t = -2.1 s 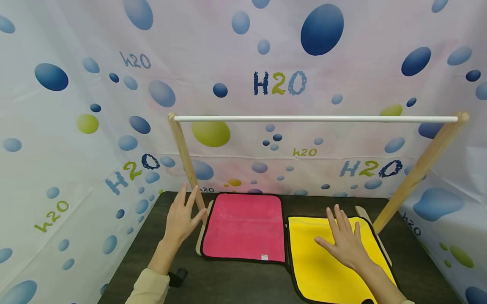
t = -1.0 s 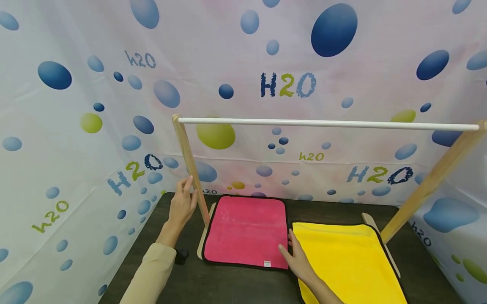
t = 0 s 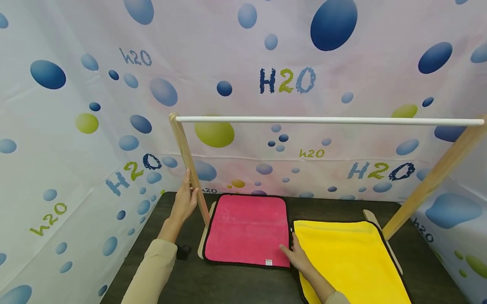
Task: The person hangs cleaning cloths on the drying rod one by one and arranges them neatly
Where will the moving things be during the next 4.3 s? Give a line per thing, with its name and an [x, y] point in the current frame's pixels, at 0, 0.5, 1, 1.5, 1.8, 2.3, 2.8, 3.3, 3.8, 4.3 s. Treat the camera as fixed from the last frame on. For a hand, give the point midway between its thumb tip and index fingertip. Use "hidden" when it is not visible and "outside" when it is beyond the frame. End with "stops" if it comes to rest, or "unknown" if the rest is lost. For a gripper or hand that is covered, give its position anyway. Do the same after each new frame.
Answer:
pink cleaning cloth: [248, 229] [248, 229] [247, 230] [245, 230] [244, 231] [255, 225] [259, 208] [256, 194] [254, 167] [255, 144]
right hand: [287, 240] [287, 241] [282, 242] [275, 227] [271, 217] [268, 202] [268, 189] [265, 168] [259, 141] [258, 101]

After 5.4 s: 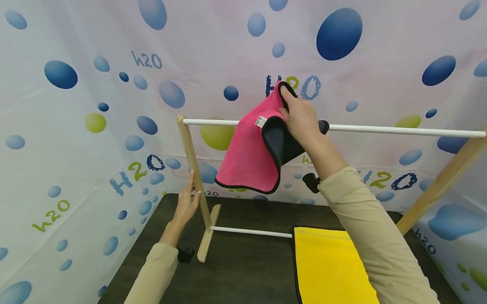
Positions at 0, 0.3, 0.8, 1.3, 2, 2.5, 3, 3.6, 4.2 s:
pink cleaning cloth: [256, 145] [256, 144] [255, 145] [255, 145] [256, 143] [253, 146] [252, 146] [245, 139] [249, 107]
left hand: [196, 181] [195, 182] [195, 189] [213, 191] [226, 186] [217, 173] [216, 160] [202, 148] [192, 108]
right hand: [279, 97] [279, 98] [279, 98] [280, 97] [279, 96] [279, 96] [279, 96] [286, 89] [306, 67]

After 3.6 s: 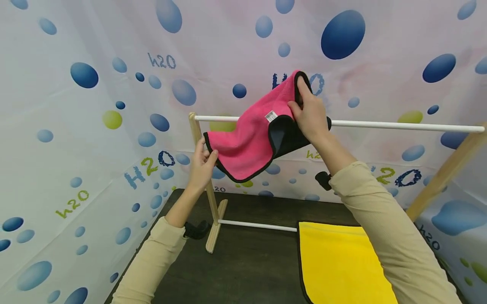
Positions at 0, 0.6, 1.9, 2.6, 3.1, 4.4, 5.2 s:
pink cleaning cloth: [255, 134] [259, 104] [258, 111] [256, 134] [257, 142] stops
left hand: [214, 143] [206, 105] [193, 91] [194, 112] [201, 119] [196, 114] [192, 121]
right hand: [293, 87] [312, 67] [309, 94] [310, 119] [310, 127] [315, 130] [315, 141]

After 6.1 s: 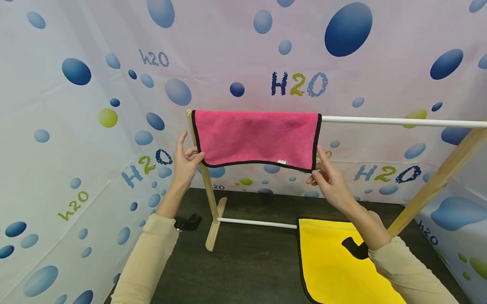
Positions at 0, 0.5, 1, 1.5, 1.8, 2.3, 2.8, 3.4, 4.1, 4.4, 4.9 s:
left hand: [193, 141] [189, 140] [192, 154] [184, 146] [188, 152] [190, 165] [197, 173] [201, 180] [203, 186] stops
right hand: [314, 159] [311, 161] [322, 172] [324, 180] [326, 182] [333, 187] [337, 194] [338, 205] [340, 214] [340, 216] [344, 225]

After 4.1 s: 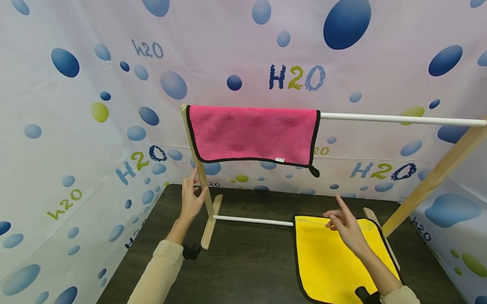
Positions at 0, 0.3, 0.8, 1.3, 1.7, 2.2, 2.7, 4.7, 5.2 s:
right hand: [333, 205] [333, 207] [336, 215] [344, 227] [355, 232] [371, 244] [384, 249] [388, 263] unknown

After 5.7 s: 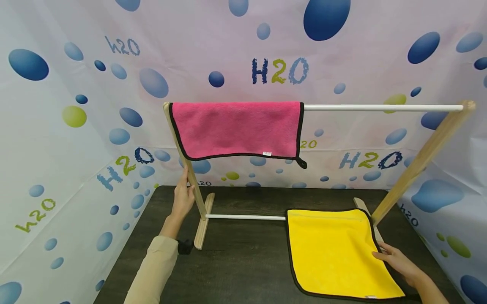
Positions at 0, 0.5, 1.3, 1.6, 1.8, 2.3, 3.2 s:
yellow cleaning cloth: [336, 253] [337, 252] [356, 223] [358, 214] [356, 208] [364, 194] [365, 147]
right hand: [373, 246] [365, 230] [370, 194] [375, 184] [377, 177] [379, 162] [395, 111]

